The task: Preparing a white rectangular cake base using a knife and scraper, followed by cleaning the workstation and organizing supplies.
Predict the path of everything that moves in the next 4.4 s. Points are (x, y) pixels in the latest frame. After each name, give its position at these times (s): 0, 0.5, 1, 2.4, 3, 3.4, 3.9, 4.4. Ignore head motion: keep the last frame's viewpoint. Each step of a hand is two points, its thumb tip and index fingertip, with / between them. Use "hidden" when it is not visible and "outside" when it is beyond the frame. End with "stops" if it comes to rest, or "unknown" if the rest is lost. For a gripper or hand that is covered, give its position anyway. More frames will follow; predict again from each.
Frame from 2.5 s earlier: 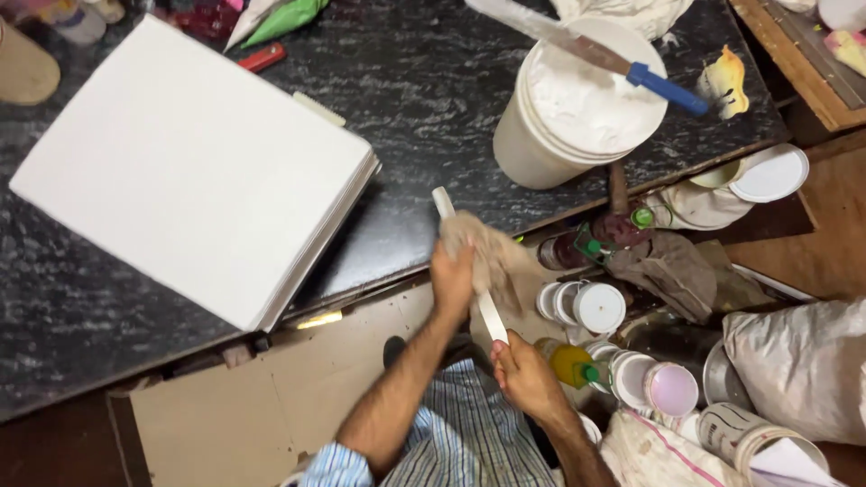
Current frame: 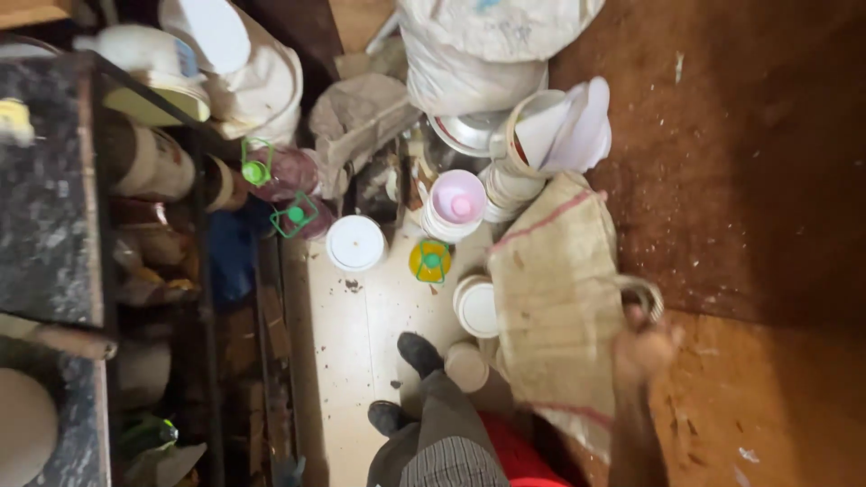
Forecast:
woven bag with pink stripes: (558, 304) (584, 289) outside hidden hidden hidden hidden hidden
small white lidded tub: (480, 307) (480, 307) (480, 307) (480, 307) (480, 307) (480, 307) (539, 167) (509, 226)
right hand: (635, 311)/(648, 319) (785, 314)/(781, 327) outside (476, 135)/(477, 119) (543, 296)/(544, 287) (529, 287)/(530, 280) (576, 176)/(566, 189) (528, 234)/(527, 227)

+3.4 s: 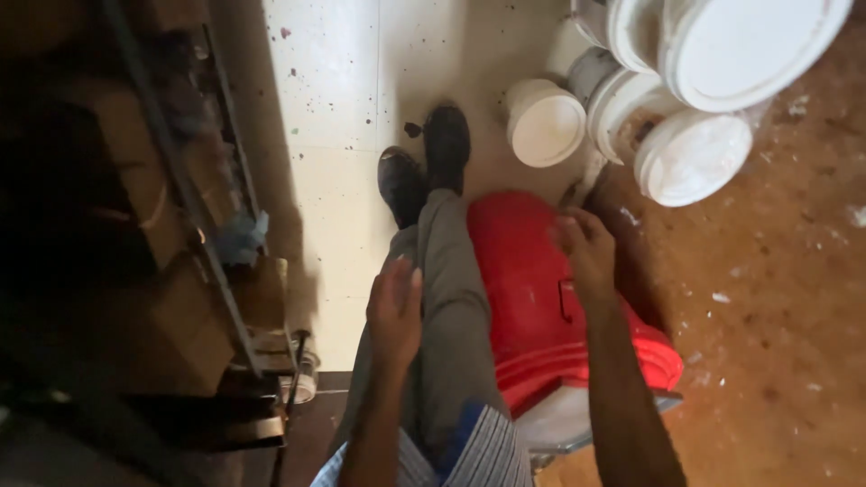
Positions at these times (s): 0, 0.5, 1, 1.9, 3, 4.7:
small white lidded tub: (747, 47) (706, 28) (582, 116) (576, 160) hidden hidden
white lidded bucket with blue label: (639, 30) (639, 30) (639, 30) (658, 5) (515, 215) outside
left hand: (418, 276)/(404, 258) (402, 270)/(393, 260) (422, 244)/(413, 232) (474, 75)/(462, 68) (491, 263)/(462, 248) outside
right hand: (567, 223)/(565, 211) (732, 75)/(676, 92) (606, 143)/(595, 129) (693, 37)/(684, 11) (561, 324)/(562, 291) unknown

